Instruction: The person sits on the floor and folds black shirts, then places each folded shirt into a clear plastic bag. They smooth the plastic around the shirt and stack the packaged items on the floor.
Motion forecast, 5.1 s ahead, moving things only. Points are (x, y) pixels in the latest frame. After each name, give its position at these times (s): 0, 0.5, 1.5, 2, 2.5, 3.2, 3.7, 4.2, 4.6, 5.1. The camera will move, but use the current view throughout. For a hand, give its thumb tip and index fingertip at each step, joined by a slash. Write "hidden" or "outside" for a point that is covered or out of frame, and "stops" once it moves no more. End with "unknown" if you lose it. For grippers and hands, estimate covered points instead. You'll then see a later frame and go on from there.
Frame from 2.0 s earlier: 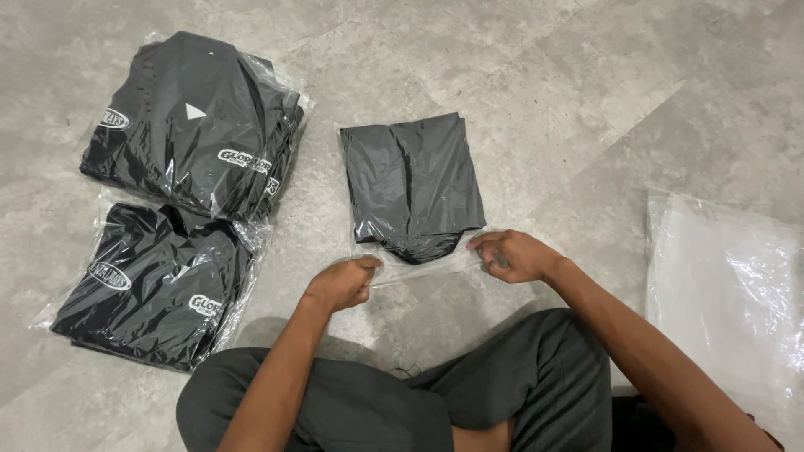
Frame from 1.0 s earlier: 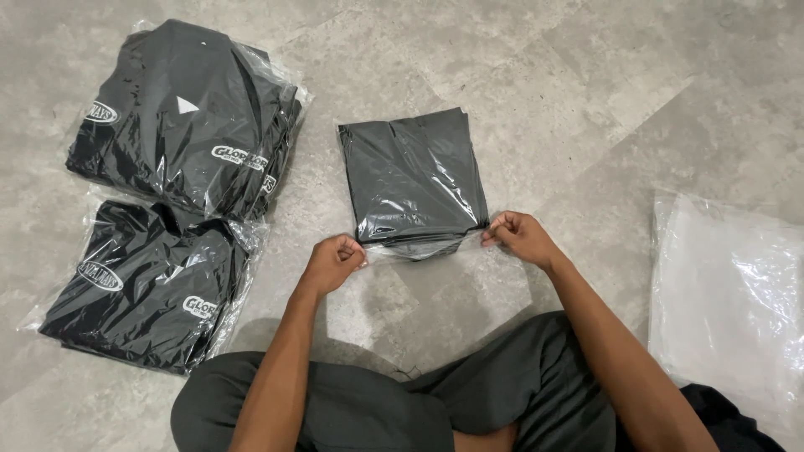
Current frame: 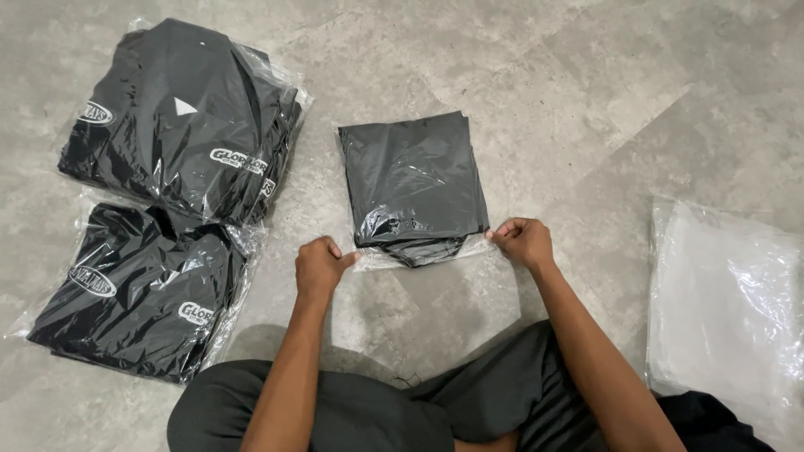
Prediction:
black shirt packed in clear plastic: (413, 188) (413, 189) (410, 188) (411, 189) (412, 189) (412, 190) (416, 191) (416, 196) (428, 224) (436, 241)
left hand: (352, 257)/(337, 260) (328, 233)/(325, 244) (429, 241)/(423, 192) (430, 239)/(422, 191) (431, 239)/(423, 191) (431, 238)/(424, 192) (422, 204)/(424, 181) (450, 262)/(453, 255) (448, 261)/(451, 255) (402, 222)/(396, 199)
right hand: (491, 237)/(498, 238) (514, 222)/(514, 226) (428, 243)/(419, 195) (431, 243)/(418, 194) (430, 241)/(419, 194) (430, 241)/(420, 195) (443, 175)/(439, 158) (413, 159)/(406, 129) (445, 225)/(444, 213) (478, 304)/(457, 274)

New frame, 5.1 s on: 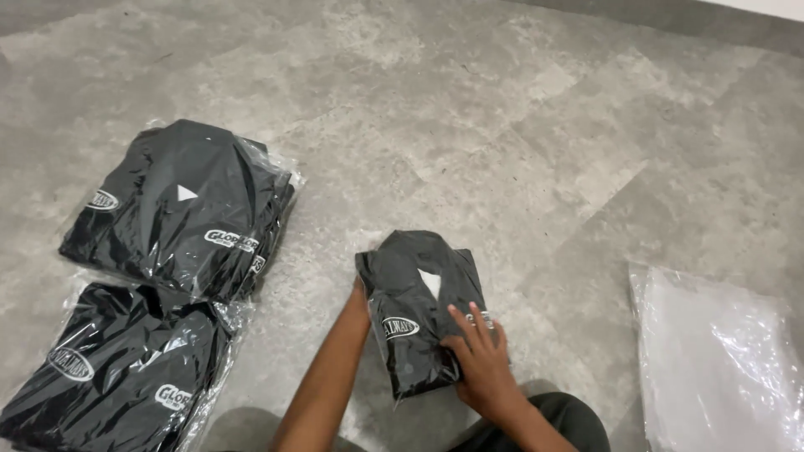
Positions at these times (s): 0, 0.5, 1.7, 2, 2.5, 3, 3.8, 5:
black shirt packed in clear plastic: (423, 311) (433, 315) (412, 325) (400, 352) outside outside outside outside
left hand: (390, 292)/(385, 269) (363, 277)/(349, 247) (379, 311)/(348, 289) (379, 303)/(368, 305) (124, 296)/(111, 280) (26, 383)/(28, 370) (104, 358)/(102, 315) (129, 354)/(128, 316)
right hand: (466, 378)/(443, 347) (423, 324)/(433, 300) (472, 291)/(502, 268) (458, 300)/(468, 298) (277, 288)/(284, 299) (170, 386)/(197, 401) outside/(102, 387) (138, 445)/(122, 384)

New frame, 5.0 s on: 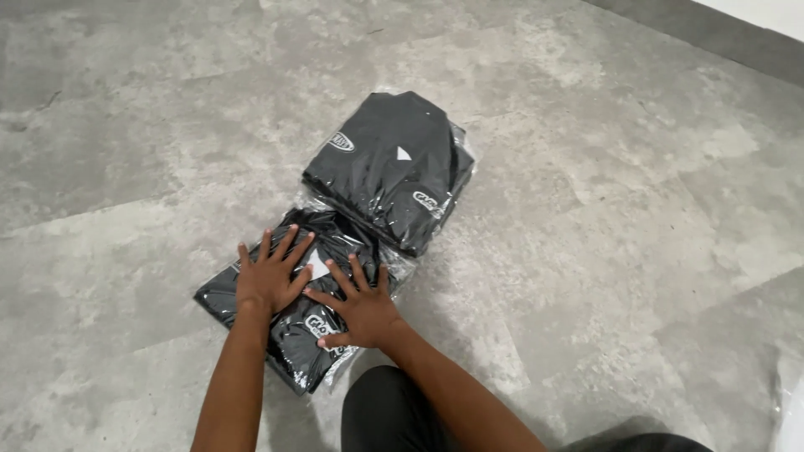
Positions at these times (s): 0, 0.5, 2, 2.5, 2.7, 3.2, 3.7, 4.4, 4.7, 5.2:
black shirt packed in clear plastic: (299, 301) (296, 298) hidden hidden hidden hidden (373, 256) stops
folded black button shirt: hidden hidden outside outside outside outside outside (665, 354) (683, 358) (683, 361)
left hand: (311, 269)/(312, 238) (307, 268)/(304, 230) outside outside outside outside outside/(736, 399) (627, 349)/(609, 313) (638, 349)/(629, 307) outside/(736, 447)
right hand: (317, 344)/(309, 291) (480, 354)/(466, 316) outside outside outside outside outside (687, 375)/(702, 364) (718, 391)/(730, 381) outside

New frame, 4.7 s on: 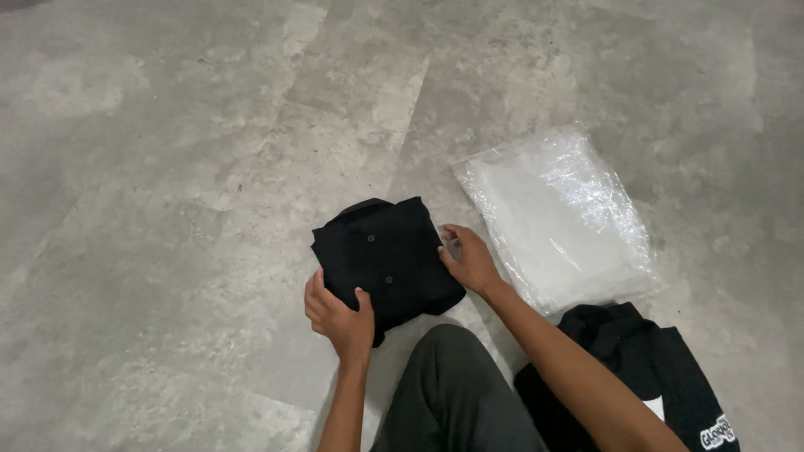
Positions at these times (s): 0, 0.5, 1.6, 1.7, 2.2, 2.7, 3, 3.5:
clear plastic bag: hidden hidden (467, 272) (463, 274) (439, 267) (348, 303) (301, 324) (275, 309)
left hand: (358, 292)/(320, 271) (497, 269)/(491, 261) (410, 249)/(410, 232) (413, 247)/(415, 232) (396, 239)/(402, 224) (264, 286)/(266, 278) (220, 327)/(224, 314) (306, 384)/(318, 366)
right hand: (440, 248)/(445, 227) (510, 256)/(511, 253) (515, 209)/(511, 191) (502, 198)/(491, 179) (500, 189)/(513, 170) (438, 210)/(432, 194) (360, 251)/(357, 245) (285, 243)/(210, 270)

